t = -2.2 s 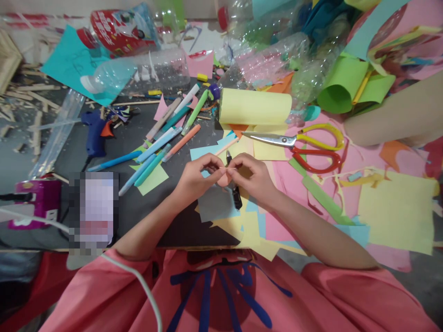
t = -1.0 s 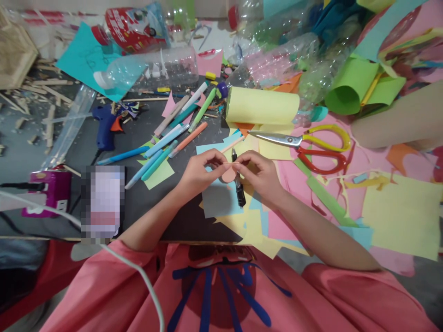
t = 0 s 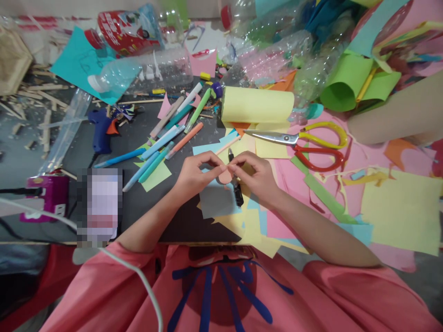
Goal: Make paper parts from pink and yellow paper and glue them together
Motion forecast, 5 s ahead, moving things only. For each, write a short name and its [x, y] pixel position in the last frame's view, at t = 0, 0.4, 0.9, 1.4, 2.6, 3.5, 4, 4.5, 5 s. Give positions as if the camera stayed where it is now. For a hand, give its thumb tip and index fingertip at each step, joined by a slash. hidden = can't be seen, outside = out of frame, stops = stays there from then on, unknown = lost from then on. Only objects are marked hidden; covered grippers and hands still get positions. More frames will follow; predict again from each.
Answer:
small rounded peach paper cutout: [225, 175] [225, 175] [225, 176] [226, 177] [229, 172] [205, 154] [200, 157] stops
plastic bottle wrapped in yellow paper: [266, 106] [266, 106] [266, 106] [266, 106] [266, 106] [266, 106] [256, 104] outside [263, 141]
left hand: [229, 166]/[222, 172] [230, 169]/[225, 169] [232, 167]/[224, 173] [230, 169]/[225, 176] [220, 153]/[214, 163] [204, 144]/[203, 149] [191, 145]/[200, 129] [193, 144]/[201, 140] [204, 148]/[212, 147]
right hand: [227, 166]/[231, 172] [227, 166]/[230, 172] [228, 166]/[231, 174] [229, 169]/[231, 176] [238, 162]/[242, 168] [289, 129]/[276, 147] [248, 127]/[251, 98] outside [267, 129]/[257, 131]

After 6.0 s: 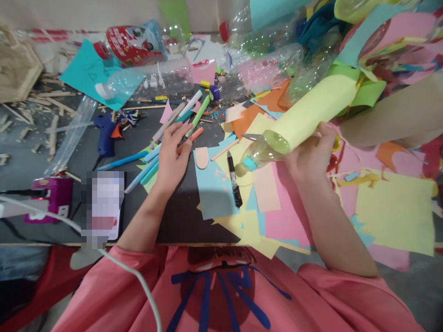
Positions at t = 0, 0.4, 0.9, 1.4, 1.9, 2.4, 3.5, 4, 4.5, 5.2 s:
plastic bottle wrapped in yellow paper: [306, 118] [293, 115] stops
yellow paper scrap with curved cuts: [230, 224] [230, 224] [200, 253] [234, 171] [229, 187] [188, 134] [202, 92] stops
long peach paper strip: [267, 189] [267, 189] [267, 189] [267, 189] [267, 189] [267, 189] [204, 149] [209, 146] [213, 151] [211, 150]
left hand: [190, 142]/[193, 127] [196, 143]/[197, 134] [196, 144]/[200, 133] [204, 149]/[213, 149] [231, 185]/[232, 181] [186, 134]/[173, 138] [216, 156]/[211, 160] [208, 147]/[204, 152] [218, 154]/[216, 150] [220, 157]/[217, 144]
right hand: [317, 122]/[305, 114] [284, 137]/[320, 102] [204, 242]/[194, 237] [219, 188]/[222, 195] [224, 201]/[230, 203] [269, 156]/[263, 152] [225, 176]/[208, 169] [237, 156]/[240, 143] [226, 169]/[226, 159] [226, 170]/[225, 168]

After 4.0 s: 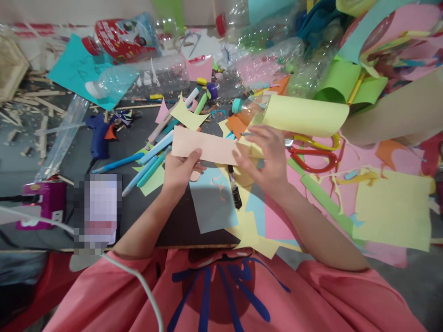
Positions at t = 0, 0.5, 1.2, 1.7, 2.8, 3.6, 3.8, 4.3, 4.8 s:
long peach paper strip: [206, 148] [211, 152] [209, 151] [220, 174] [231, 190] [227, 200] [227, 199] [239, 194] [238, 184]
left hand: [205, 148]/[202, 152] [216, 154]/[214, 150] [219, 158]/[215, 144] [229, 168]/[216, 163] [231, 172]/[218, 177] [227, 169]/[208, 181] [227, 170]/[211, 181] [229, 168]/[220, 172] [228, 163]/[215, 172]
right hand: [235, 156]/[239, 142] [224, 170]/[225, 160] [224, 171]/[224, 169] [222, 172]/[224, 170] [228, 162]/[239, 168] [224, 169]/[229, 177] [221, 171]/[228, 177] [219, 170]/[228, 183] [222, 172]/[225, 182]

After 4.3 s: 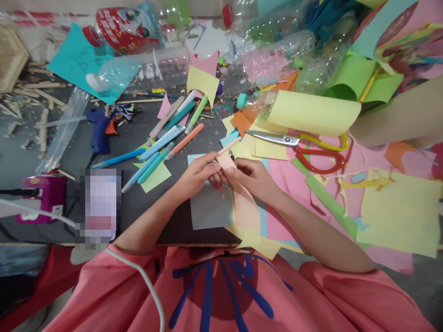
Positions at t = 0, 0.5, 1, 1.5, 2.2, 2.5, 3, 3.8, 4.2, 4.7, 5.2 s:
long peach paper strip: [241, 194] [241, 183] [241, 195] [236, 203] [237, 203] [239, 202] [238, 199] [239, 200] [237, 194] [239, 193] [238, 189]
left hand: [232, 166]/[223, 170] [232, 161]/[218, 170] [235, 168]/[217, 168] [238, 172]/[222, 174] [227, 170]/[216, 179] [223, 169]/[217, 177] [222, 167]/[217, 175] [232, 167]/[219, 176] [224, 163]/[217, 175] [219, 155]/[216, 173] [229, 162]/[217, 173]
right hand: [222, 168]/[231, 182] [225, 171]/[227, 181] [217, 183]/[227, 181] [218, 198]/[215, 194] [229, 168]/[238, 176] [226, 169]/[233, 179] [218, 169]/[230, 178] [225, 172]/[238, 183] [222, 175]/[238, 184] [220, 176]/[240, 182] [219, 177]/[240, 181]

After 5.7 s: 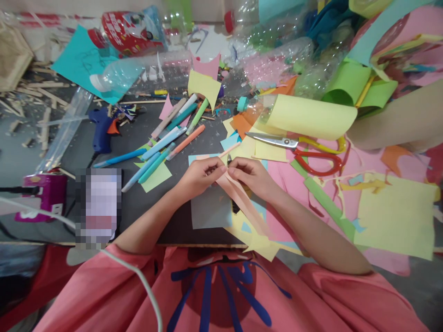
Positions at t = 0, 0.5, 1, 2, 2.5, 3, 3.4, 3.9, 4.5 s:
long peach paper strip: [242, 199] [223, 171] [211, 148] [223, 212] [220, 208] [258, 166] [248, 143] [243, 142] [238, 142]
left hand: [228, 168]/[219, 178] [199, 138]/[191, 152] [168, 124]/[167, 144] [232, 197]/[209, 198] [232, 184]/[209, 194] [235, 188]/[214, 199] [229, 168]/[209, 185] [227, 171]/[227, 157] [230, 173]/[225, 154]
right hand: [226, 172]/[233, 178] [232, 170]/[236, 176] [250, 145]/[256, 155] [232, 169]/[238, 177] [226, 171]/[232, 180] [278, 127]/[281, 139] [266, 140]/[260, 140] [227, 174]/[224, 183] [231, 170]/[234, 179]

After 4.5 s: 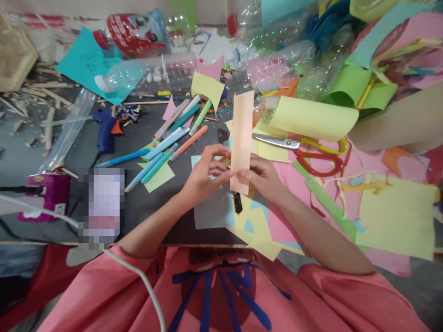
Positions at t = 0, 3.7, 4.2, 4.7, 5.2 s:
long peach paper strip: [242, 142] [209, 119] [208, 119] [210, 117] [206, 125]
scissors with red and yellow handles: [301, 147] hidden hidden [264, 205] [268, 213]
left hand: [234, 173]/[228, 154] [221, 159]/[211, 129] [221, 161]/[211, 130] [224, 162]/[214, 131] [214, 157]/[208, 137]

